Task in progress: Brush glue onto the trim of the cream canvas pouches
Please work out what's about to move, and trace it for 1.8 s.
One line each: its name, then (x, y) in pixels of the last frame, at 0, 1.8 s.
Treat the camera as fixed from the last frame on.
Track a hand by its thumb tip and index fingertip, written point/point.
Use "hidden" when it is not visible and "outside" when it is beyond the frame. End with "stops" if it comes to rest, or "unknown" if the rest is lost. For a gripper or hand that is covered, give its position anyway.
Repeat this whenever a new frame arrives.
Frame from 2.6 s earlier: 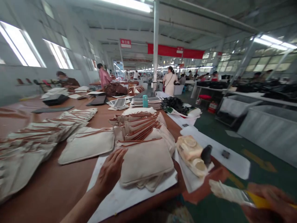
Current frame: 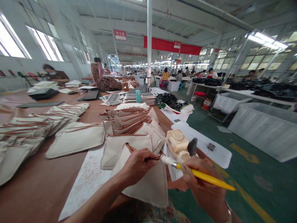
yellow-handled glue brush: (195, 173) (221, 171)
cream canvas pouch with brown trim: (142, 177) (120, 180)
left hand: (156, 162)/(159, 161) (126, 150)/(119, 157)
right hand: (184, 163)/(184, 166) (218, 162)/(227, 177)

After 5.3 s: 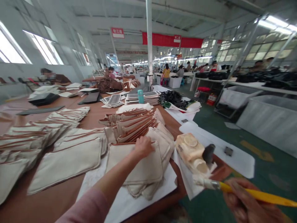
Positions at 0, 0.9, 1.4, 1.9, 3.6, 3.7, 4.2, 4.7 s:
yellow-handled glue brush: (239, 191) (233, 191) (257, 197) hidden hidden (259, 214) (222, 179) (222, 171)
cream canvas pouch with brown trim: (134, 164) (147, 176) (150, 189) (154, 202) (135, 197) (135, 195) (140, 203) outside
left hand: (154, 148)/(150, 145) (160, 165)/(160, 170) (164, 177)/(167, 174) (171, 189)/(173, 186) (139, 160)/(134, 162) (141, 156)/(138, 155) (153, 164)/(152, 163) (176, 200)/(173, 198)
right hand: (233, 181)/(230, 184) (222, 186)/(221, 186) (243, 188)/(238, 188) unknown

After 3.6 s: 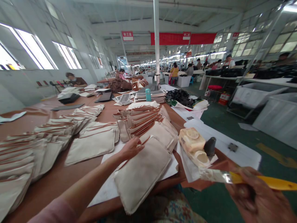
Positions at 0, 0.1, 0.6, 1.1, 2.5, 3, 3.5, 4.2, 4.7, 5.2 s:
yellow-handled glue brush: hidden (232, 176) (207, 154) (208, 147) hidden hidden hidden (218, 163) (220, 172) (227, 166)
cream canvas pouch with brown trim: (142, 173) (142, 173) (146, 177) (163, 193) (103, 189) (79, 149) (90, 153) stops
cream canvas pouch with brown trim: (157, 133) (157, 133) (157, 133) (157, 133) (157, 133) (157, 133) (154, 143) (157, 146) (156, 146) (153, 150)
left hand: (145, 144)/(141, 147) (147, 143)/(144, 143) (157, 148)/(156, 148) (171, 166)/(170, 167) (114, 161)/(112, 160) (114, 127)/(114, 123) (155, 127)/(152, 127) (155, 129)/(153, 128) (155, 131)/(154, 134) (155, 140)/(154, 141)

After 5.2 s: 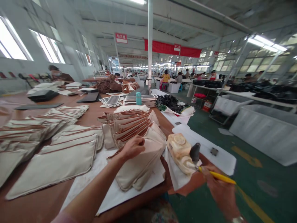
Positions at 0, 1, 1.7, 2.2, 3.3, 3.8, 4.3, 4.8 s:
yellow-handled glue brush: (211, 173) (222, 174) (218, 167) (204, 173) (240, 206) (221, 185) (209, 171) (201, 162)
cream canvas pouch with brown trim: (139, 161) (149, 174) (163, 196) (162, 195) (139, 194) hidden (132, 183) (137, 183)
left hand: (143, 148)/(141, 149) (156, 158)/(154, 160) (163, 176)/(161, 187) (162, 182)/(160, 186) (160, 193)/(162, 192) (144, 139)/(148, 110) (129, 154)/(131, 154) (150, 153)/(150, 154)
right hand: (204, 170)/(204, 171) (213, 166)/(211, 166) (201, 157)/(201, 164) (197, 165)/(197, 172) (203, 196)/(207, 210) unknown

